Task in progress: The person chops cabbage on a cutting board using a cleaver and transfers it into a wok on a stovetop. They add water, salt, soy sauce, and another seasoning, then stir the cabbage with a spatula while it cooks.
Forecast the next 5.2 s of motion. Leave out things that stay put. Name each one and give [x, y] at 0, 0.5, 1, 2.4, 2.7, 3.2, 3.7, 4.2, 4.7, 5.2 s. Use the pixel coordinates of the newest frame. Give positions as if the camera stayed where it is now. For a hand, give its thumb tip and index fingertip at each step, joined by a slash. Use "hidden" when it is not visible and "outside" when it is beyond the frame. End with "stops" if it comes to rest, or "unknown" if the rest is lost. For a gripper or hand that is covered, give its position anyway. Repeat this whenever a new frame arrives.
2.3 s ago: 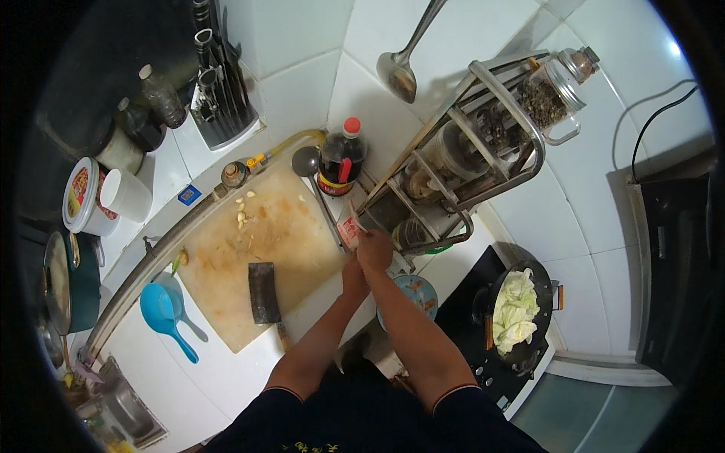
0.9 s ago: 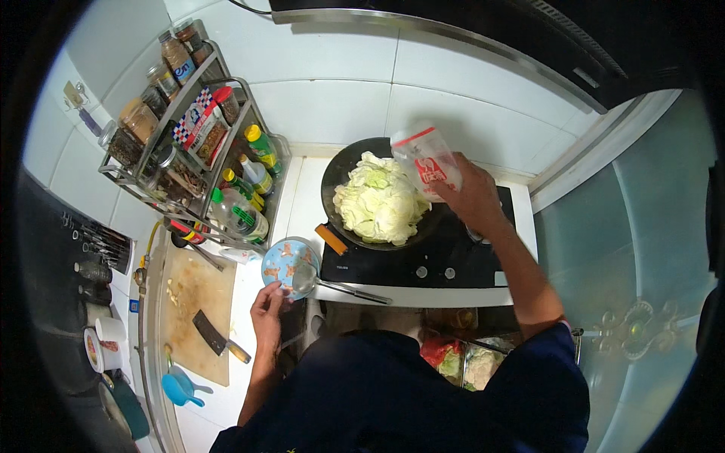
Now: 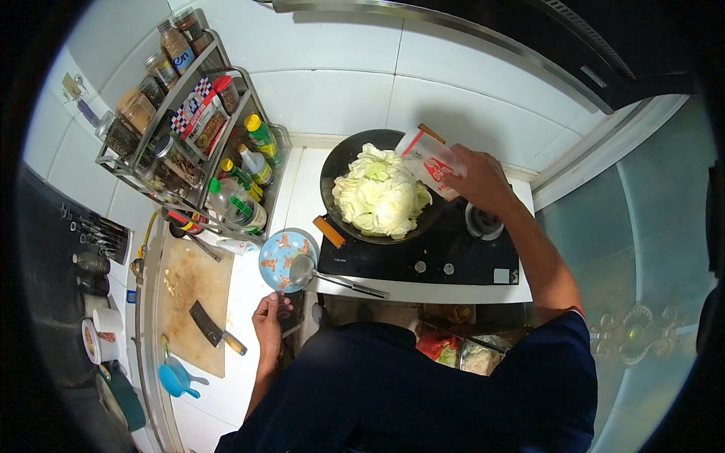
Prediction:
clear seasoning bag with red print: [433, 164] [423, 141] [434, 133] [225, 277] [237, 244] stops
metal spatula: [322, 276] [322, 276] [322, 276] [322, 276] [322, 276] [335, 279] [345, 282] [337, 278] [356, 236] [380, 211]
dark ladle with metal handle: [193, 239] [193, 239] [193, 239] [193, 239] [193, 239] [193, 239] [191, 234] [192, 237] [180, 251] [180, 251]
left hand: [272, 294]/[284, 296] [270, 295]/[284, 299] [278, 297]/[280, 289] [229, 279]/[231, 277] [237, 246]/[237, 243] [242, 246]/[239, 243] [251, 263]/[238, 250] [241, 261]/[232, 245] [225, 285]/[216, 279] [335, 223]/[341, 230]
right hand: [443, 178]/[451, 156] [433, 157]/[443, 133] [442, 148]/[454, 130] [252, 295]/[254, 277] [276, 293]/[280, 276] [360, 309]/[367, 296] [379, 303]/[381, 289] [372, 303]/[377, 294] [399, 302]/[399, 276] [410, 238]/[412, 226]

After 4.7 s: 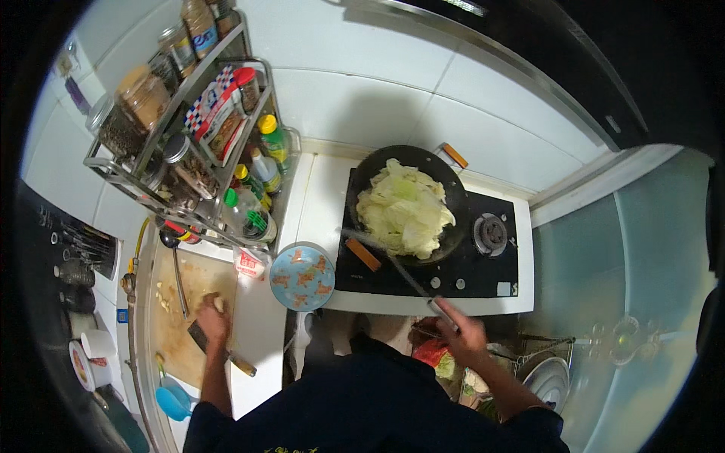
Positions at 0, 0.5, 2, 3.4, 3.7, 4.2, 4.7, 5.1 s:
metal spatula: [391, 258] [402, 229] [450, 218] [420, 195] [429, 202] [444, 239] [434, 237] [427, 213]
left hand: [228, 303]/[218, 295] [360, 241]/[364, 248] [364, 247]/[368, 252] [371, 248]/[375, 257] stops
right hand: [439, 323]/[439, 299] [436, 258]/[436, 246] [500, 249]/[499, 235] [452, 210]/[453, 215] [472, 225]/[470, 214] [487, 269]/[486, 255] [481, 259]/[480, 248] [472, 236]/[476, 232]

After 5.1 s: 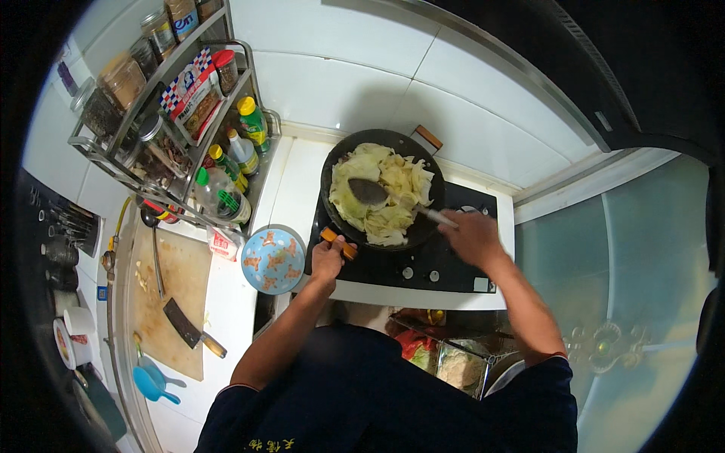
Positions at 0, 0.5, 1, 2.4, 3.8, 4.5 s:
metal spatula: [399, 200] [397, 170] [418, 202] [413, 193] [434, 184] [422, 199]
right hand: [442, 226]/[447, 223] [428, 177]/[427, 173] [462, 228]/[460, 210] [436, 202]/[437, 207] [474, 212]/[477, 199] [456, 228]/[459, 217]

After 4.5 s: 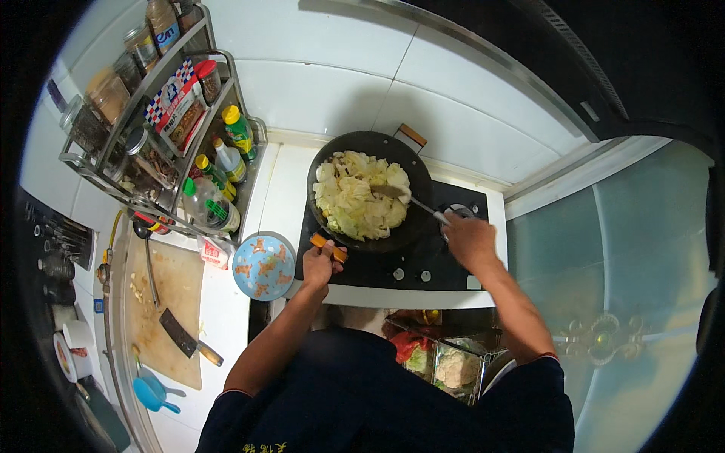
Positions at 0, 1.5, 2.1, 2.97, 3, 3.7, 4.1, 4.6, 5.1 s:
metal spatula: [410, 199] [382, 177] [409, 203] [347, 187] [344, 190] [389, 185] [385, 186] [407, 219] [401, 193]
right hand: [445, 228]/[448, 216] [409, 185]/[410, 184] [456, 231]/[460, 222] [396, 209]/[382, 191] [396, 213]/[381, 196] [410, 191]/[413, 194] [428, 208]/[429, 197] [462, 248]/[461, 234] [446, 224]/[448, 214]

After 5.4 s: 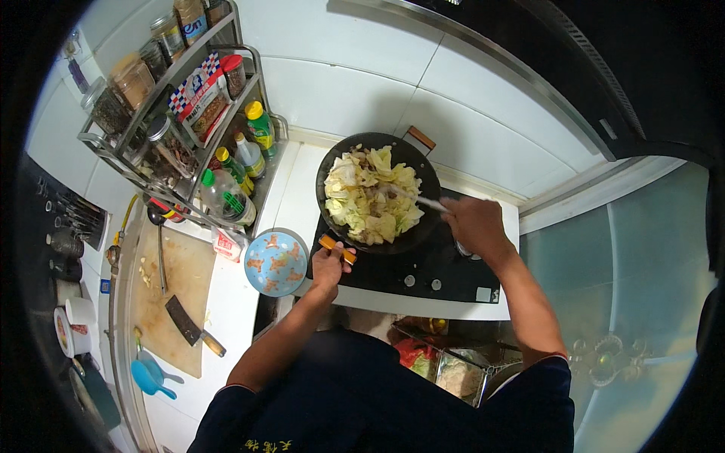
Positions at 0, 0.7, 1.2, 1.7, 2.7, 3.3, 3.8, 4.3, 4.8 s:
metal spatula: [408, 196] [380, 165] [409, 218] [397, 222] [410, 190] [418, 218] [365, 184] [388, 205] [415, 196]
left hand: [339, 241]/[345, 248] [339, 242]/[344, 247] [339, 242]/[346, 249] [339, 241]/[346, 249] [339, 241]/[345, 249] [341, 241]/[347, 248] [338, 240]/[346, 248] [341, 241]/[347, 246] [317, 263]/[322, 267]
right hand: [445, 217]/[447, 208] [410, 168]/[414, 169] [460, 244]/[461, 233] [426, 237]/[430, 235] [438, 207]/[441, 197] [452, 242]/[457, 233] [414, 209]/[401, 190] [429, 232]/[427, 221] [441, 255]/[443, 250]

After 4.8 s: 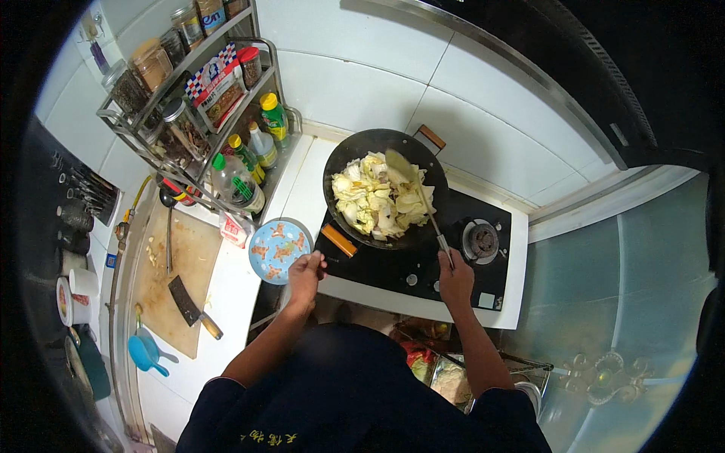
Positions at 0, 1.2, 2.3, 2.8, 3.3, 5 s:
metal spatula: [420, 193] [320, 274] [309, 269] stops
soy sauce bottle with red cap: [177, 190] [177, 190] [177, 190] [177, 190] [177, 190] [190, 282]
left hand: [319, 253]/[324, 258] [239, 299]/[243, 301] [235, 307]/[240, 310] [236, 303]/[244, 307] [243, 306]/[246, 302] [151, 270]/[142, 251]
right hand: [442, 254]/[446, 251] [357, 302]/[362, 290] [251, 183]/[262, 173] [246, 184]/[256, 185] [238, 193]/[246, 195] [188, 303]/[212, 306]

